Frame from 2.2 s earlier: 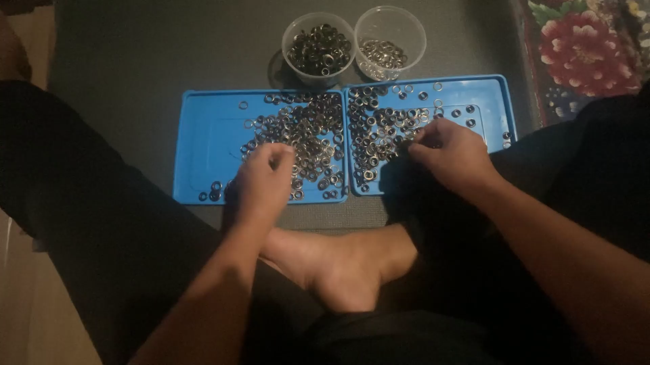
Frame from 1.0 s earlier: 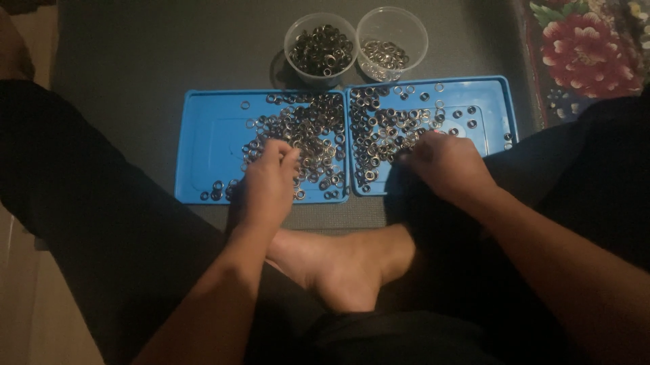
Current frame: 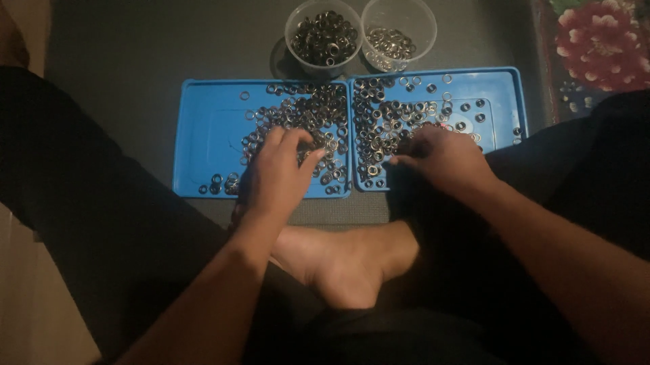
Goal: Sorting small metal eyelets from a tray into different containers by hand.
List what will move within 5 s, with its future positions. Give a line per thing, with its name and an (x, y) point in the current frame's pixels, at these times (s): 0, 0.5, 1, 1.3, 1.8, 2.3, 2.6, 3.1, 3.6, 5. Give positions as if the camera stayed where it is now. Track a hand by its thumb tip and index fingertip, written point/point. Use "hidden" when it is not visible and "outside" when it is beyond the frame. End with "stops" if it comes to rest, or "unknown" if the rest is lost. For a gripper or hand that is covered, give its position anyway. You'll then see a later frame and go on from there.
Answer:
handful of silver eyelets: (420, 140) (413, 145) (407, 150) (420, 142) (439, 131) (413, 133) hidden hidden hidden (434, 130)
left hand: (318, 157)/(308, 144) (305, 143)/(296, 136) (310, 151)/(305, 139) (295, 146)/(297, 138) (318, 136)/(308, 131) (300, 137)/(296, 133) (285, 135)/(285, 143) (294, 139)/(293, 144) (306, 156)/(296, 144) (289, 145)/(282, 141)
right hand: (402, 158)/(409, 148) (399, 160)/(399, 147) (408, 157)/(392, 143) (411, 129)/(421, 126) (423, 137)/(432, 125) (409, 145)/(402, 133) (404, 150)/(397, 140) (416, 130)/(416, 127) (403, 138)/(412, 147) (422, 130)/(423, 127)

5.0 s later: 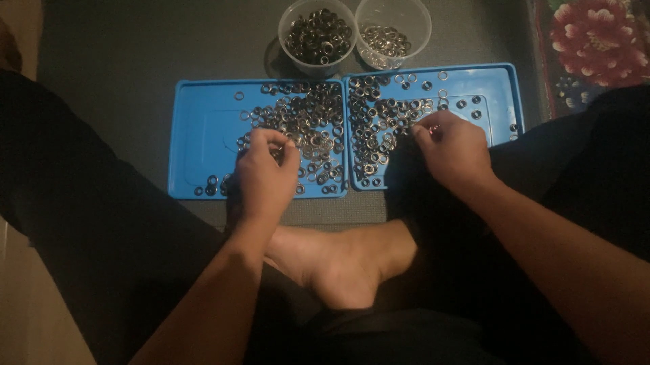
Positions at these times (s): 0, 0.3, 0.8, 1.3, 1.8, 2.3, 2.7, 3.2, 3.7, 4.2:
handful of silver eyelets: (433, 130) (395, 146) (414, 138) (414, 138) (414, 139) (414, 139) hidden hidden hidden hidden
handful of dark eyelets: (276, 152) (280, 154) (276, 152) (285, 150) (294, 148) hidden hidden hidden (309, 59) (325, 15)
left hand: (287, 146)/(280, 143) (288, 151)/(293, 141) (283, 147)/(290, 140) (325, 144)/(311, 137) (302, 145)/(300, 144) (300, 155)/(306, 158) (315, 148)/(307, 152) (313, 155)/(311, 149) (322, 61)/(319, 55) (330, 31)/outside
right hand: (421, 131)/(421, 127) (398, 156)/(388, 138) (402, 142)/(401, 138) (415, 128)/(413, 134) (397, 143)/(408, 150) (404, 151)/(405, 143) (397, 161)/(392, 150) (403, 156)/(402, 139) (403, 152)/(398, 146) (406, 153)/(402, 146)

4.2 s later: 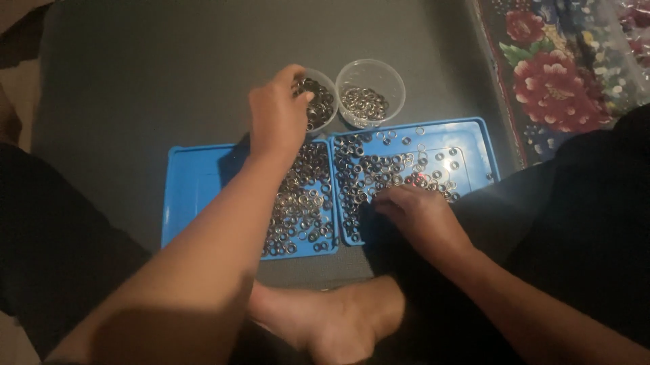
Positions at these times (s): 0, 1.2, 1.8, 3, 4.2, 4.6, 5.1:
pile of mixed metal eyelets: (303, 200) (270, 201) (284, 201) (277, 206) (275, 201) (275, 200) (282, 201)
left hand: (304, 100)/(304, 71) (324, 179)/(309, 146) (324, 180)/(291, 150) (313, 193)/(268, 161) (310, 201)/(270, 171) (332, 219)/(296, 182) (242, 211)/(238, 201)

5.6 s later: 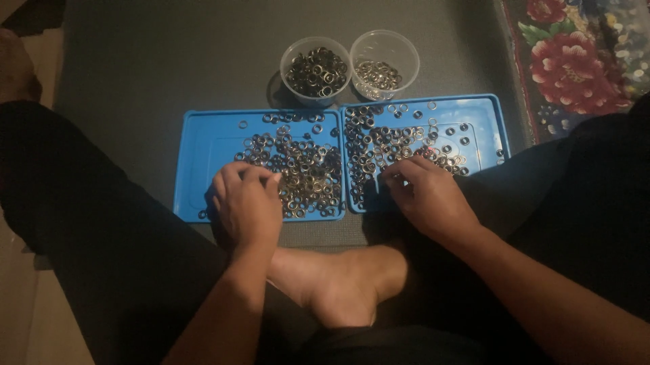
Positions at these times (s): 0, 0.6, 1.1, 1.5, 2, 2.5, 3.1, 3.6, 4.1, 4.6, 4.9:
handful of dark eyelets: hidden (259, 188) (251, 184) (253, 178) (254, 179) (255, 179) (252, 175) (250, 174) (245, 171) (247, 172) (257, 174)
left hand: (275, 178)/(271, 183) (274, 184)/(263, 185) (261, 178)/(256, 168) (268, 178)/(260, 174) (254, 176)/(254, 174) (264, 178)/(263, 173) (271, 171)/(258, 167) (261, 171)/(260, 165) (260, 165)/(251, 163) (262, 170)/(254, 166) (265, 175)/(260, 171)

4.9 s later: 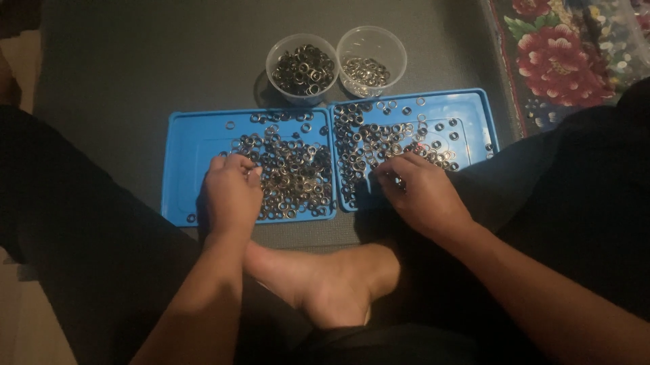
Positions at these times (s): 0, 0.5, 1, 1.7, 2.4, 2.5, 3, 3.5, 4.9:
handful of dark eyelets: (247, 173) (248, 180) (249, 187) (245, 179) (242, 172) (248, 169) (246, 178) hidden (265, 173)
left hand: (255, 173)/(250, 169) (258, 177)/(256, 166) (268, 190)/(261, 190) (254, 163)/(253, 170) (252, 169)/(253, 166) (254, 168)/(256, 165) (263, 174)/(257, 172) (278, 176)/(291, 166) (276, 164)/(271, 166)
right hand: (388, 181)/(379, 175) (387, 182)/(378, 175) (387, 183)/(379, 176) (387, 182)/(378, 176) (388, 180)/(379, 174) (399, 176)/(390, 171) (393, 170)/(391, 165) (402, 157)/(399, 151) (387, 159)/(389, 153)

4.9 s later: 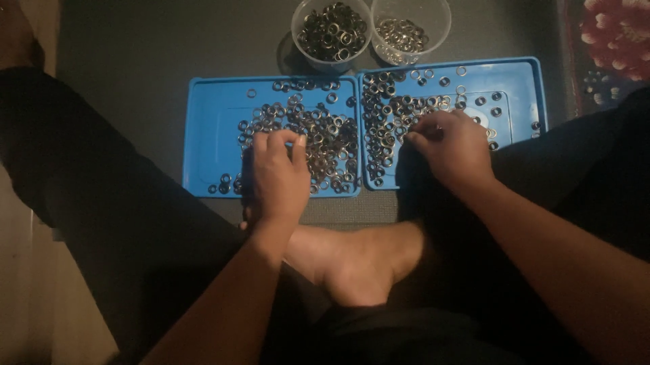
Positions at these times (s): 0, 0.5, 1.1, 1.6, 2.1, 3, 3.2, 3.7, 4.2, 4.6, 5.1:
handful of dark eyelets: (289, 149) (302, 154) (297, 152) hidden hidden hidden (318, 160) (329, 173) (330, 173) (327, 134) (324, 78)
left hand: (301, 140)/(295, 142) (320, 150)/(307, 143) (313, 147)/(302, 150) (338, 171)/(328, 164) (338, 166)/(329, 158) (338, 163)/(333, 159) (327, 153)/(321, 153) (338, 171)/(334, 171) (335, 171)/(330, 174) (334, 159)/(334, 153) (341, 86)/(336, 80)
right hand: (416, 138)/(418, 131) (416, 141)/(422, 131) (437, 117)/(441, 115) (398, 149)/(402, 140) (428, 138)/(423, 128) (399, 146)/(402, 151) (397, 157)/(401, 159) (394, 158)/(400, 158) (393, 157)/(400, 158) (405, 153)/(403, 143) (403, 147)/(396, 143)

